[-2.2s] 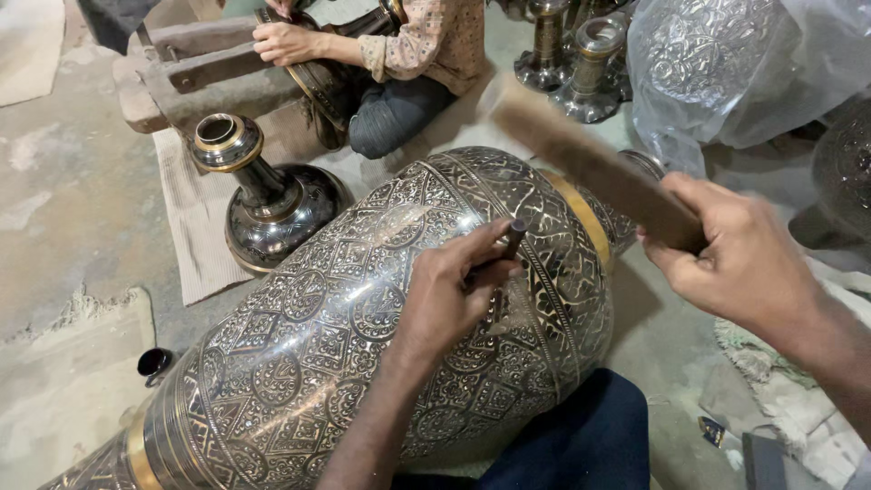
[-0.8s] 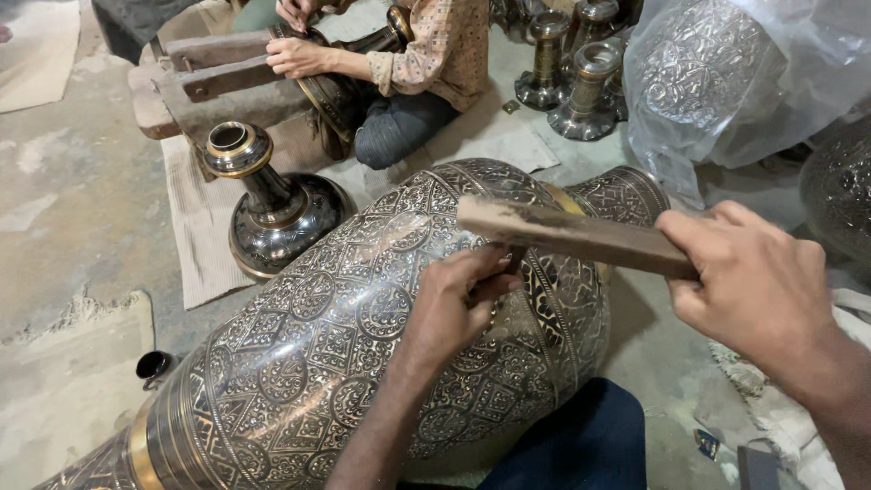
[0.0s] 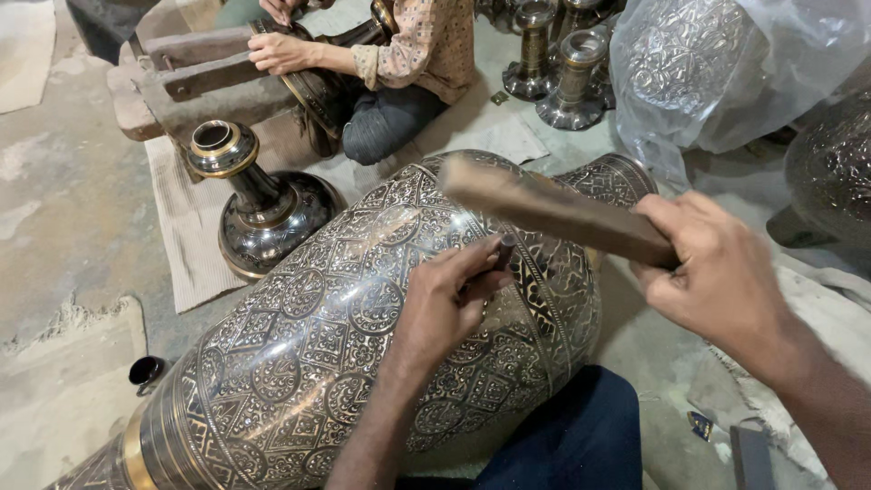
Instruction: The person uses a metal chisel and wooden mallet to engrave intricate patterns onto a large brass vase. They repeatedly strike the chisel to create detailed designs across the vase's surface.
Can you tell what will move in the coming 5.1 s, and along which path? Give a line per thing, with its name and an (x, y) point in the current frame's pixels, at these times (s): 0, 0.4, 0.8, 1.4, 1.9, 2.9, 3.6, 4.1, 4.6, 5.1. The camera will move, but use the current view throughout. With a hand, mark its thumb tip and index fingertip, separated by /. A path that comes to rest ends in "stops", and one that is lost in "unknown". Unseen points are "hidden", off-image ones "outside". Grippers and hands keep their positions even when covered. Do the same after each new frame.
wooden mallet stick: (561, 212) (580, 189) (581, 178) (561, 212) (574, 213) (598, 206) (564, 249) (545, 265) (589, 233) (644, 345)
metal chisel: (502, 256) (500, 258) (501, 261) (502, 266) (503, 270) (505, 273) (506, 277) (499, 287) (498, 290) (423, 307)
left hand: (495, 280)/(499, 248) (499, 279)/(500, 244) (499, 285)/(499, 252) (498, 291)/(505, 266) (494, 293)/(501, 266) (495, 293)/(502, 270) (497, 300)/(504, 273) (496, 300)/(502, 281) (493, 310)/(498, 286) (437, 312)/(414, 289)
right hand: (655, 261)/(647, 226) (644, 260)/(639, 236) (632, 262)/(630, 239) (631, 268)/(629, 243) (646, 278)/(633, 246) (626, 277)/(623, 256) (646, 281)/(634, 256) (638, 300)/(624, 264) (621, 294)/(618, 266) (594, 393)/(606, 387)

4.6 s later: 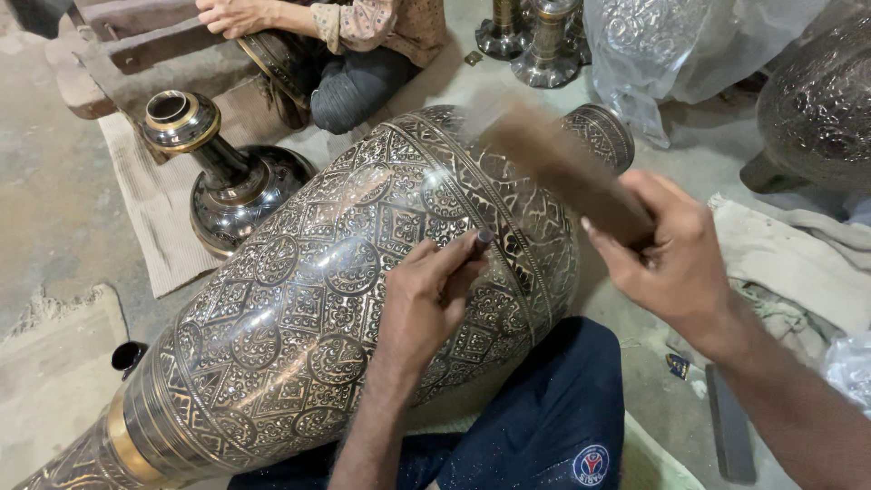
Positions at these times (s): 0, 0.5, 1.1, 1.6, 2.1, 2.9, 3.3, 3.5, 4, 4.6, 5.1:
wooden mallet stick: (565, 174) (627, 293) (599, 242) (471, 253) (481, 257) (426, 279) (395, 291) (398, 294) (469, 282) (434, 267) (412, 321)
metal chisel: (478, 245) (401, 264) (423, 258) (432, 290) (436, 292) hidden hidden hidden hidden hidden (434, 274)
left hand: (474, 266)/(478, 241) (416, 269)/(390, 245) (443, 262)/(415, 245) (440, 274)/(421, 260) (439, 282)/(435, 274) (439, 280)/(439, 279) (453, 283)/(442, 273) (450, 283)/(437, 266) (460, 280)/(444, 266) (449, 284)/(420, 272) (464, 278)/(435, 265)
right hand: (599, 234)/(595, 205) (580, 345)/(591, 338) (668, 330)/(660, 289) (588, 276)/(570, 220) (610, 272)/(608, 237) (569, 284)/(582, 239) (586, 278)/(572, 243) (556, 283)/(563, 246) (593, 278)/(586, 249) (587, 310)/(561, 241) (591, 293)/(573, 256)

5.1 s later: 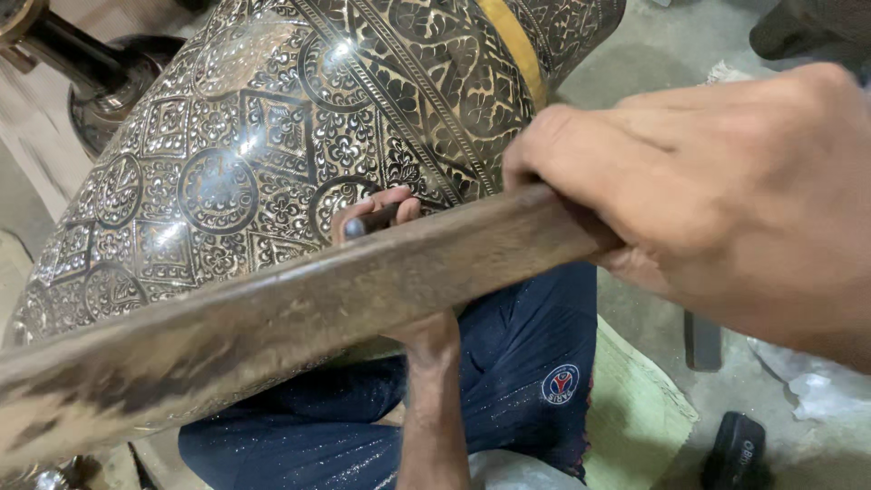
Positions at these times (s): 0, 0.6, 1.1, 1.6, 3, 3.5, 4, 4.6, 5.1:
wooden mallet stick: (327, 299) (328, 276) (372, 268) (392, 259) (381, 248) (393, 276) (450, 250) (428, 262) (406, 290)
metal chisel: (373, 220) (388, 213) (394, 217) (393, 219) hidden (406, 219) (407, 215) (411, 222) (415, 223)
left hand: (417, 222)/(373, 207) (414, 221)/(376, 207) (414, 223)/(387, 210) (422, 221)/(396, 212) (435, 235)/(412, 233) (425, 232)/(414, 207) (443, 228)/(401, 203) (443, 237)/(415, 213) (454, 221)/(430, 206)
right hand: (597, 234)/(570, 179) (587, 241)/(579, 185) (607, 240)/(601, 185) (610, 240)/(616, 194) (610, 250)/(603, 180) (612, 250)/(574, 185) (621, 237)/(606, 201) (601, 199)/(607, 189) (620, 244)/(628, 212)

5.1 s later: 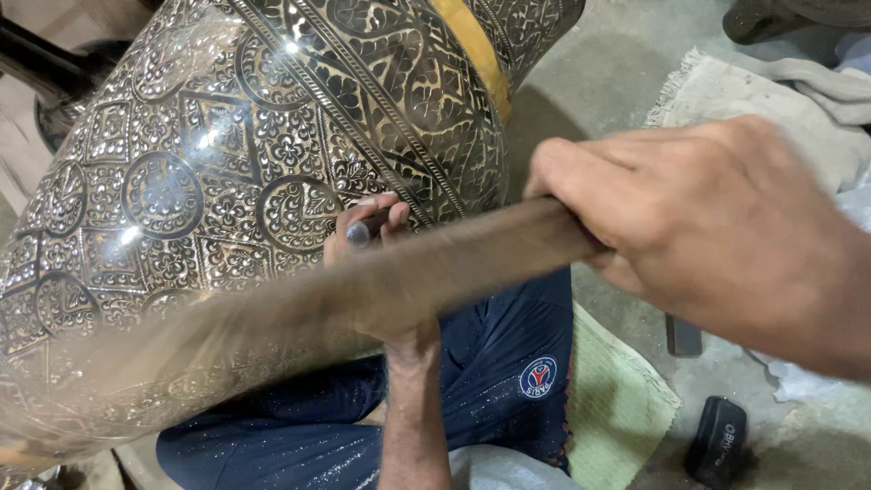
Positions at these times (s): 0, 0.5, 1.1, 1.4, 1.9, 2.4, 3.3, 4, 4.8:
wooden mallet stick: (354, 302) (389, 260) (694, 260) (647, 194) (556, 178) (489, 155) (470, 156) (440, 185) (448, 160)
metal chisel: (369, 227) (376, 224) (163, 239) (320, 207) (345, 205) (352, 197) (355, 207) (347, 215) (355, 222)
left hand: (411, 222)/(384, 208) (395, 222)/(368, 216) (212, 253)/(179, 223) (339, 231)/(313, 178) (346, 227)/(336, 177) (346, 224)/(337, 178) (336, 225)/(341, 191) (351, 226)/(348, 214) (334, 231)/(345, 200)
right hand: (577, 239)/(580, 206) (586, 210)/(602, 193) (542, 289)/(562, 279) (555, 292)/(577, 276) (585, 305)/(608, 263) (574, 267)/(579, 246) (544, 262)/(550, 234) (533, 259)/(552, 244) (510, 271)/(517, 246)

